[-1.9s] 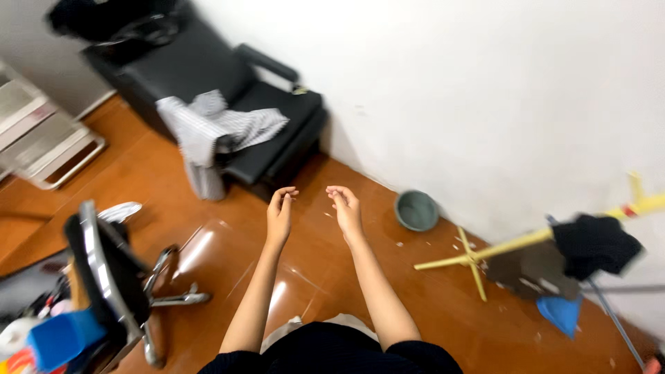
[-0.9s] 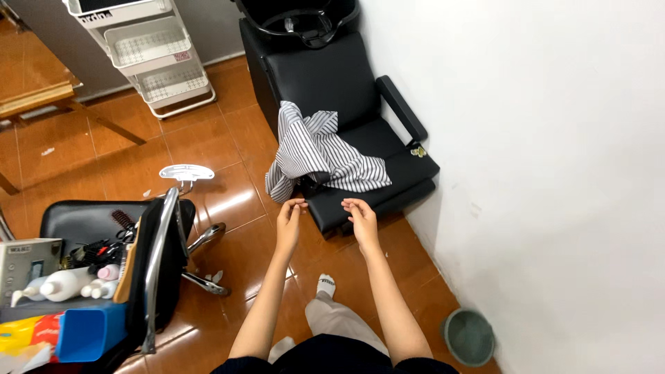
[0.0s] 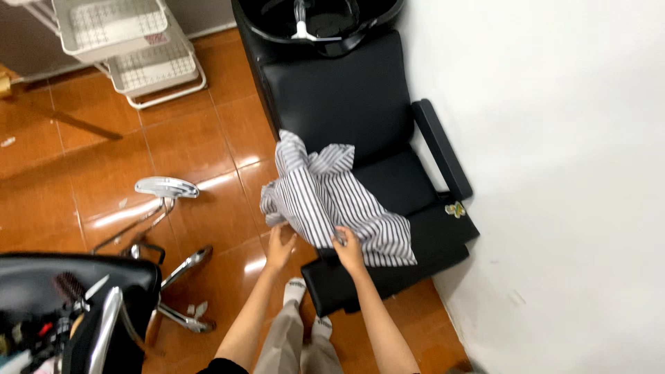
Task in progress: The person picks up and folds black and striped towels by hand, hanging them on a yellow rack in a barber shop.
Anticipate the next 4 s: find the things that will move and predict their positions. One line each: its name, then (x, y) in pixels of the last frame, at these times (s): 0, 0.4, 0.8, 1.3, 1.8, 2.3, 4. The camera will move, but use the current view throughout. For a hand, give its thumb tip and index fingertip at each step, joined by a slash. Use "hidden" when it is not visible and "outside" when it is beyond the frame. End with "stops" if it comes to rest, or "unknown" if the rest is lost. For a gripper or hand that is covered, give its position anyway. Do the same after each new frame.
black and white striped barber cape: (327, 201) (330, 200) (328, 198) (324, 217) (364, 235) (369, 273) outside
left hand: (295, 235)/(288, 222) (311, 220)/(292, 196) (313, 229)/(304, 217) (362, 279)/(350, 254) (318, 236)/(316, 233) (305, 264)/(317, 248) outside
right hand: (332, 237)/(337, 228) (325, 223)/(329, 223) (340, 235)/(346, 237) (359, 258)/(355, 247) (484, 264)/(488, 250) (530, 342)/(558, 310) outside

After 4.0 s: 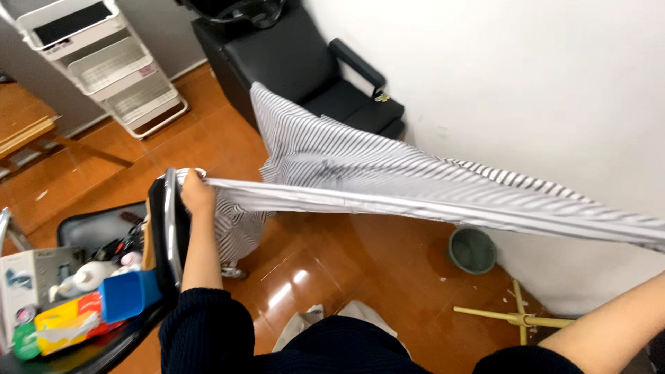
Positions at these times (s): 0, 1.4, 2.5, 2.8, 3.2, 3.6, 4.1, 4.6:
black and white striped barber cape: (348, 182) (461, 249) (466, 248) (417, 237) (371, 238) (343, 234) (342, 251) (351, 258)
left hand: (206, 183)/(199, 176) (418, 178)/(418, 178) (470, 165)/(481, 168) (408, 164)/(418, 167) (335, 163)/(357, 166) (324, 187)/(326, 179) (341, 216)/(347, 202) (340, 205)/(340, 217)
right hand: outside (558, 242)/(560, 234) (495, 210)/(501, 194) (438, 188)/(441, 181) (385, 186)/(388, 182) (365, 196)/(370, 186) (354, 218)/(355, 206) (387, 227)/(388, 222)

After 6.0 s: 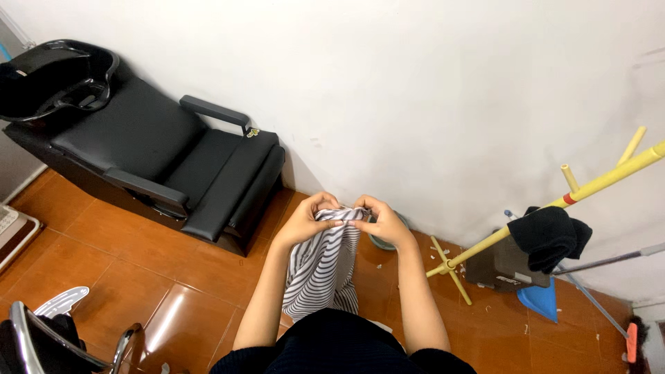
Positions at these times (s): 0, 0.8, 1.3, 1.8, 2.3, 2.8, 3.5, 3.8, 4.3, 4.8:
black and white striped barber cape: (324, 262) (329, 257) (319, 262) (305, 255) (326, 219) (326, 213) (310, 221) (293, 199) (284, 206) (308, 227)
left hand: (340, 225)/(338, 209) (306, 207)/(310, 208) (293, 210)/(298, 213) (296, 222)/(282, 204) (252, 199)/(258, 203) (219, 218)/(219, 204) (150, 213)/(159, 207) (57, 162)/(58, 151) (40, 191)/(30, 190) (277, 172)/(264, 156)
right hand: (350, 224)/(351, 216) (344, 213)/(353, 209) (335, 215)/(347, 205) (327, 189)/(329, 184) (364, 155)/(350, 147) (418, 112)/(405, 101) (419, 123)/(419, 121) (422, 94)/(417, 84) (392, 93)/(392, 89) (315, 143)/(311, 139)

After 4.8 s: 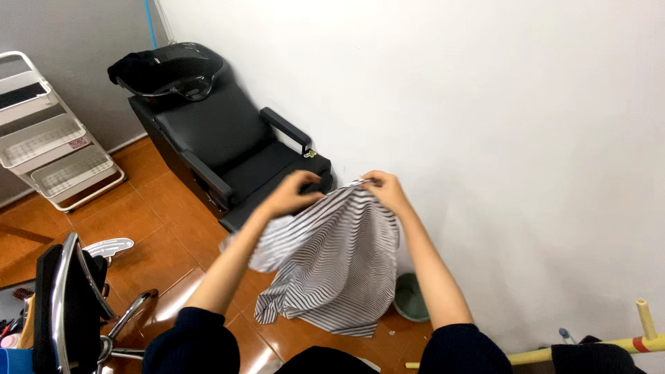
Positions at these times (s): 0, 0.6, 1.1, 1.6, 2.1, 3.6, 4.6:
black and white striped barber cape: (330, 258) (340, 265) (342, 260) (369, 247) (349, 230) (253, 299) (249, 358)
left hand: (321, 197)/(316, 179) (341, 207)/(340, 206) (327, 239)/(325, 236) (299, 265)/(299, 260) (212, 175)/(209, 175) outside outside/(1, 356)
right hand: (365, 183)/(363, 179) (352, 214)/(353, 204) (375, 192)/(370, 187) (484, 156)/(480, 152) (502, 166)/(507, 167) (462, 235)/(460, 230) (418, 261)/(413, 260)

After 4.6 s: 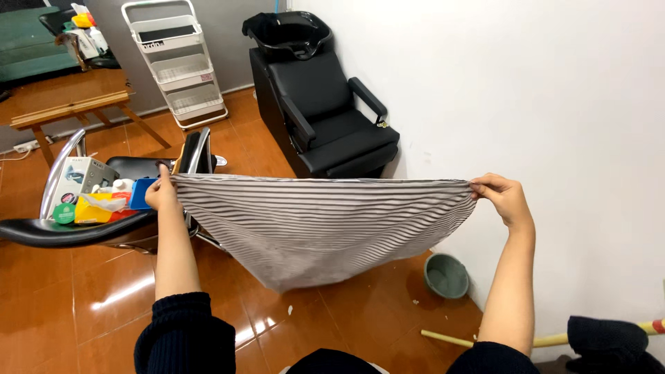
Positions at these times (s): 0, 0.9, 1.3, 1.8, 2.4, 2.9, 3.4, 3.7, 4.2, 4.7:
black and white striped barber cape: (322, 223) (328, 251) (325, 248) (330, 253) (337, 263) (355, 243) (367, 235) (365, 231) (351, 198) (343, 166)
left hand: (161, 161)/(166, 174) (301, 163)/(300, 157) (322, 170)/(322, 168) (324, 181)/(326, 179) (331, 217)/(333, 206) (290, 185)/(288, 186) (304, 200)/(297, 181) (280, 190)/(281, 186) (268, 107)/(271, 102) (267, 53)/(266, 43)
right hand: (475, 186)/(471, 184) (339, 191)/(335, 189) (330, 181)/(326, 175) (332, 186)/(329, 183) (344, 194)/(342, 190) (405, 192)/(406, 188) (438, 173)/(436, 170) (440, 167)/(438, 163) (432, 127)/(434, 115) (441, 71)/(445, 70)

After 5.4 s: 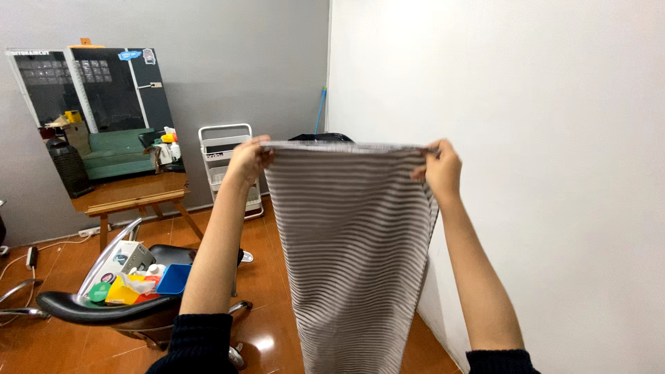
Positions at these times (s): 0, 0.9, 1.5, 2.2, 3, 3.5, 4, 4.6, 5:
black and white striped barber cape: (351, 244) (278, 311) (255, 316) (271, 323) (277, 280) (287, 254) (298, 258) (330, 265) (303, 301)
left hand: (264, 141)/(271, 138) (237, 169)/(228, 173) (265, 233)/(269, 206) (219, 240)/(237, 217) (278, 265)/(260, 247) (297, 282)/(272, 271) (277, 308)/(261, 298) (271, 289)/(269, 286) (265, 269)/(266, 268)
right hand: (427, 152)/(426, 152) (286, 281)/(286, 275) (285, 245)/(282, 244) (288, 237)/(286, 236) (297, 162)/(299, 168) (283, 144)/(284, 151) (366, 136)/(363, 138) (512, 202)/(505, 194) (483, 341)/(476, 332)

